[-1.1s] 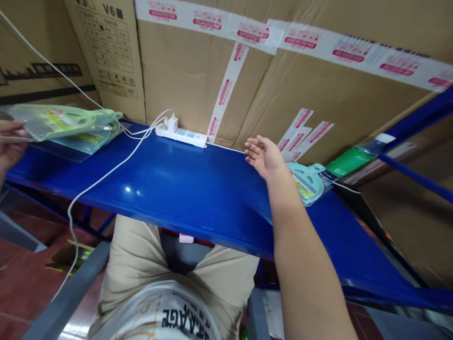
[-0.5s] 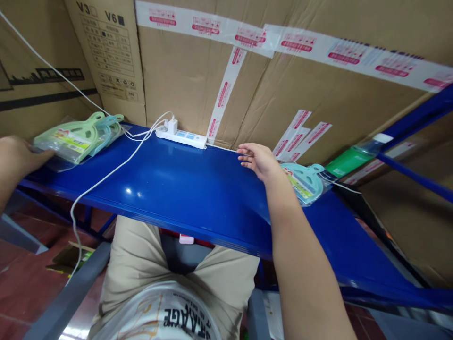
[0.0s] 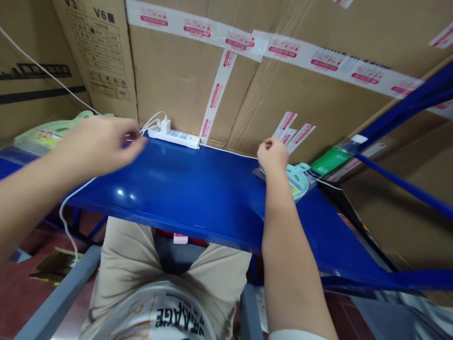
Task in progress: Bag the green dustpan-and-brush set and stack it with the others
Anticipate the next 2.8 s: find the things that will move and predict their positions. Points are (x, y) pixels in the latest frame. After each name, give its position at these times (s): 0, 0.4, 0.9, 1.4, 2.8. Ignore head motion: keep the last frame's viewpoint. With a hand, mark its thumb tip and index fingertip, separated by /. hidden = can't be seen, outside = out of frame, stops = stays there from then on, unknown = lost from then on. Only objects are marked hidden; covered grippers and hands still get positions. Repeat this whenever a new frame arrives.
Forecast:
bagged light blue dustpan-and-brush set: (293, 179) (293, 179) (270, 174) (197, 168) (196, 162)
left hand: (159, 144)/(152, 145) (215, 166)/(212, 167) (214, 169)/(212, 172) (206, 161)/(205, 162) (204, 157)/(200, 157)
right hand: (262, 147)/(259, 146) (272, 169)/(278, 167) (249, 169)/(264, 166) (241, 157)/(242, 159) (239, 152)/(240, 151)

